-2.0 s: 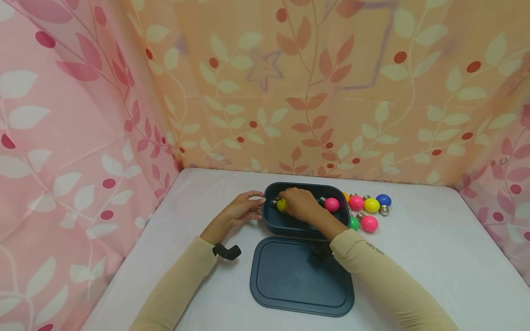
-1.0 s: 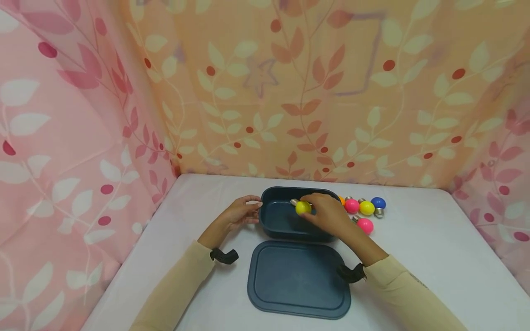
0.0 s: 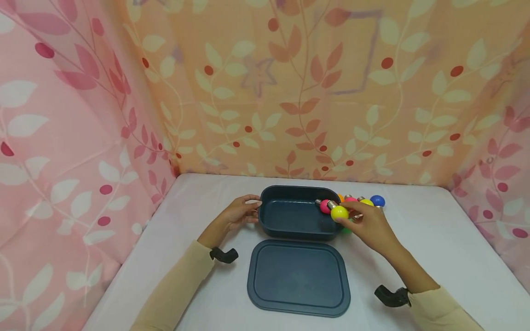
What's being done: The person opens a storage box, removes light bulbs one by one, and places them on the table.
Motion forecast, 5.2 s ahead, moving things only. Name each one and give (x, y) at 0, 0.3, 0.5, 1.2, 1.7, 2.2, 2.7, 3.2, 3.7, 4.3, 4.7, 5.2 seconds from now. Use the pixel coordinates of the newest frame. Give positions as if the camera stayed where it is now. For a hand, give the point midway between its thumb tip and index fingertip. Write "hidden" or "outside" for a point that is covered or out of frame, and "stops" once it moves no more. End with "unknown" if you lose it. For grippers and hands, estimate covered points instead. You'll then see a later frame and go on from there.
yellow light bulb: (339, 213) (351, 217) (359, 218) (385, 219) (386, 222) (383, 225) (381, 227) (381, 226) stops
right hand: (340, 214) (352, 218) (360, 219) (386, 219) (387, 222) (384, 224) (382, 227) (382, 226) (382, 226) (387, 225) stops

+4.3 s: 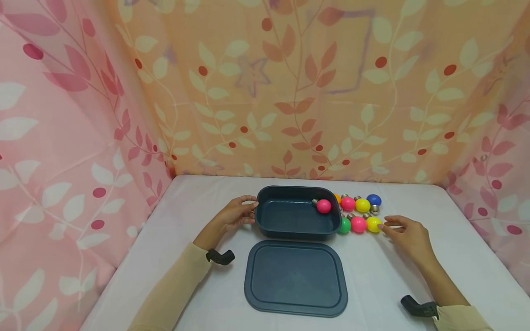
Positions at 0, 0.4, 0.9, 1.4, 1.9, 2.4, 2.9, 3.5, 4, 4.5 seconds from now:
right hand: (383, 223) (385, 221) (383, 220) (374, 224) (352, 218) (332, 208) (322, 206) (316, 209) stops

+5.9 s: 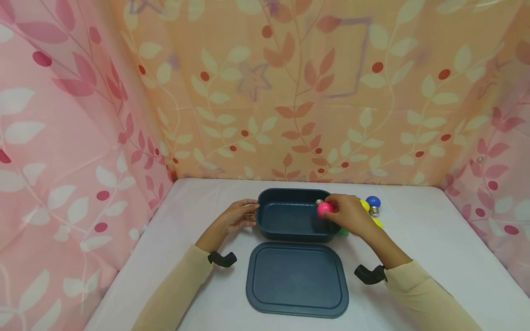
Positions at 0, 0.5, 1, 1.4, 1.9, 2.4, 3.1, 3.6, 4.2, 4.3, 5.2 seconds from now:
pink light bulb: (325, 210) (340, 211) (357, 215) (372, 217) (383, 222) (389, 225) (395, 225) (394, 228) (390, 227) stops
right hand: (323, 208) (340, 210) (358, 215) (371, 218) (382, 222) (390, 227) (396, 226) (396, 228) (392, 226) stops

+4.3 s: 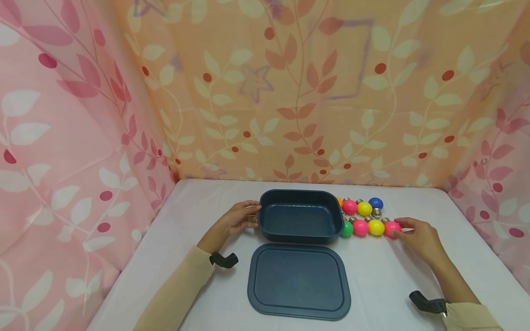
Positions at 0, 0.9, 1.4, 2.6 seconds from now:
left hand: (259, 207) (259, 207) (259, 207) (230, 190)
right hand: (394, 228) (396, 225) (397, 224) (399, 197)

